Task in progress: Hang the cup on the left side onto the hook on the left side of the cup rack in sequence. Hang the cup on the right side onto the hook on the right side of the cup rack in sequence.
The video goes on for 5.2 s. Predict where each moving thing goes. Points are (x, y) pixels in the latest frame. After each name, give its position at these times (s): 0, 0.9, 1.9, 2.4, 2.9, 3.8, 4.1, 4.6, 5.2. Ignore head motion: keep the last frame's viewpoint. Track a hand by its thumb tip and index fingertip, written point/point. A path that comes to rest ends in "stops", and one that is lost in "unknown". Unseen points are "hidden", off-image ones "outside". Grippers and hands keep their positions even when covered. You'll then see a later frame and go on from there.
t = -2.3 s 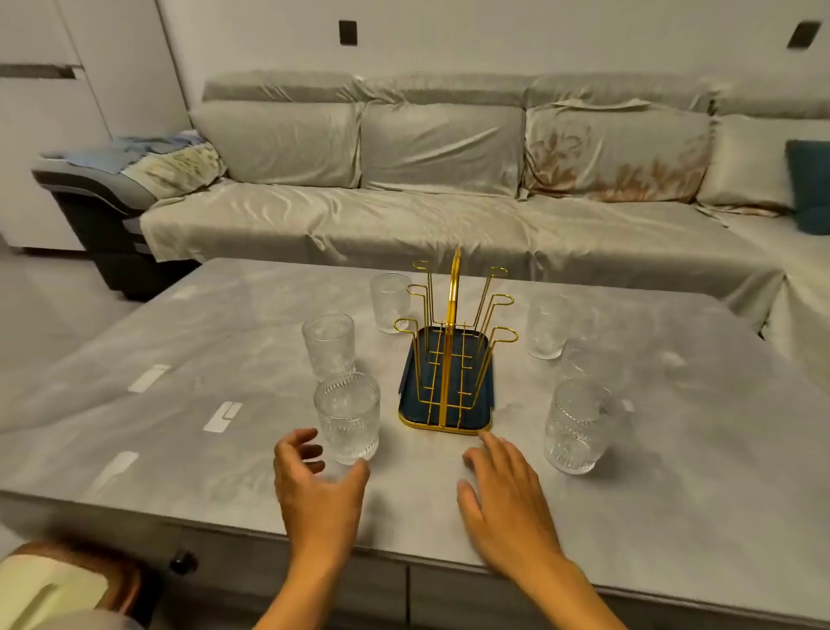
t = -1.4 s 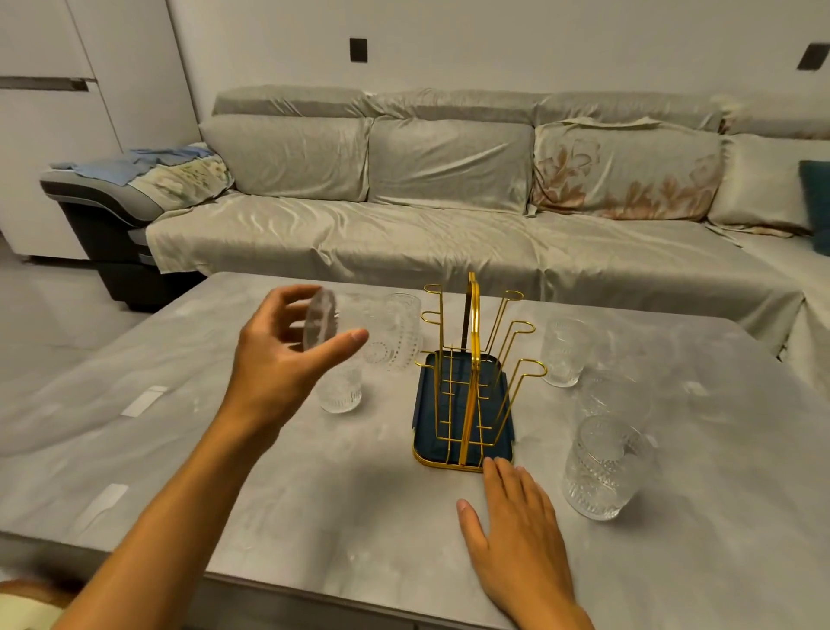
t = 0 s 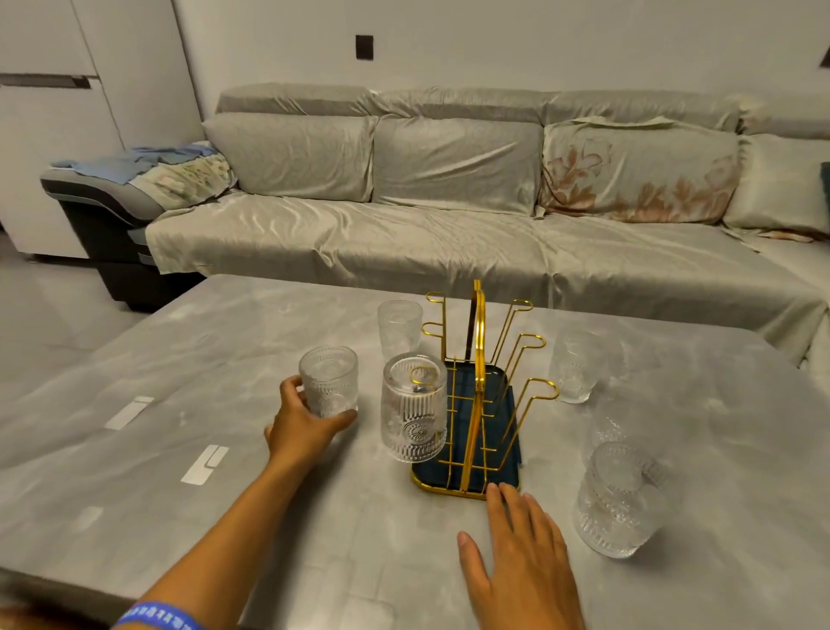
ribbed clear glass cup: (329, 383) (418, 315) (424, 345) stops
ribbed clear glass cup: (399, 329) (399, 329) (399, 329) (400, 323) (366, 287) (433, 288) (440, 308) (433, 311) (433, 311)
left hand: (359, 411)/(310, 378) (437, 311)/(427, 263) (356, 327)/(340, 310) (406, 342)/(391, 326) (382, 313)/(358, 294) (448, 294)/(430, 253) (452, 317)/(437, 280) (428, 278)/(410, 258) (454, 539)/(424, 468)
right hand: (459, 520)/(493, 468) (455, 524)/(488, 467) (461, 512)/(491, 544) unknown

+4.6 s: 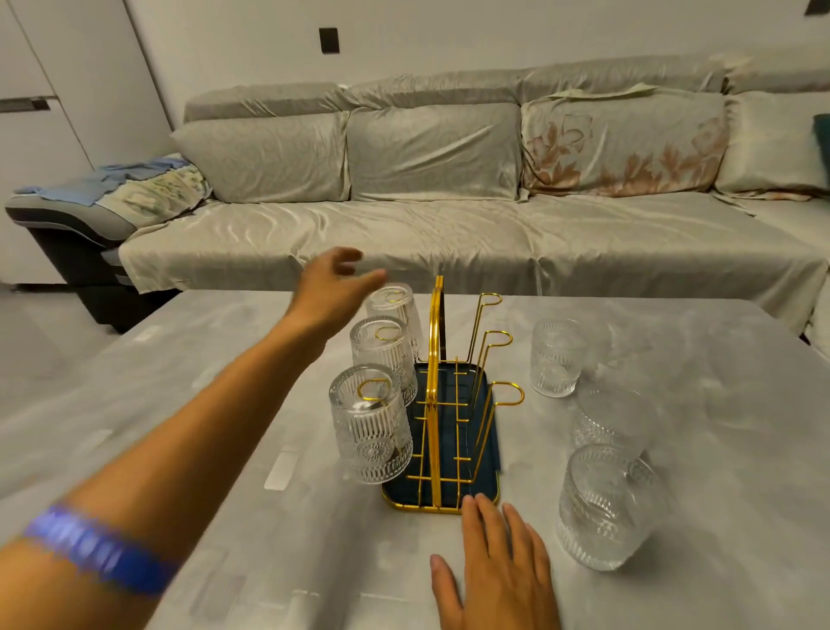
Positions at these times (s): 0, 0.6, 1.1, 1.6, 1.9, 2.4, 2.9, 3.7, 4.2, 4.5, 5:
ribbed clear glass cup: (607, 507) (607, 507) (604, 505) (552, 394) (510, 417) (503, 438) stops
ribbed clear glass cup: (607, 420) (607, 420) (607, 420) (607, 420) (607, 420) (608, 421) (610, 423) (545, 304) (499, 348) (495, 362) (501, 362)
left hand: (373, 282)/(355, 262) (418, 571)/(387, 490) (418, 580)/(388, 492) (431, 592)/(390, 497) stops
right hand: (435, 532)/(465, 507) (518, 580)/(547, 538) (565, 546)/(630, 484) (531, 390)/(573, 321) (481, 416)/(511, 346) (477, 440)/(499, 365) (568, 464)/(639, 418) (529, 297)/(567, 241) (480, 354)/(496, 298) (475, 373)/(490, 320) (571, 330)/(608, 301)

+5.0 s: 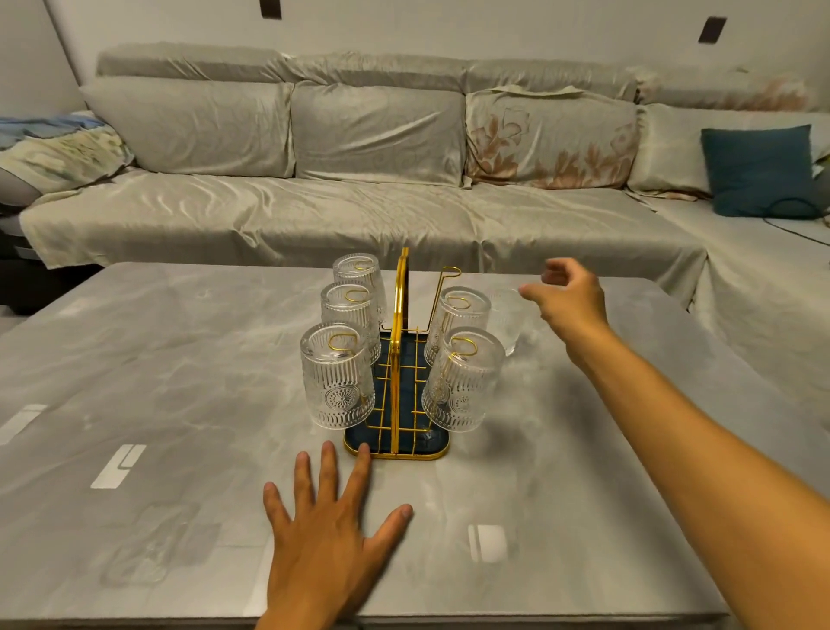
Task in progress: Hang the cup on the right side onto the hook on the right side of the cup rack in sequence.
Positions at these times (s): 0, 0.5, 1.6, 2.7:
ribbed clear glass cup: (503, 325) (506, 317) (462, 254) (443, 289)
right hand: (516, 293)/(545, 270) (479, 336)/(517, 312) (444, 253)/(465, 211) (432, 296)/(444, 259)

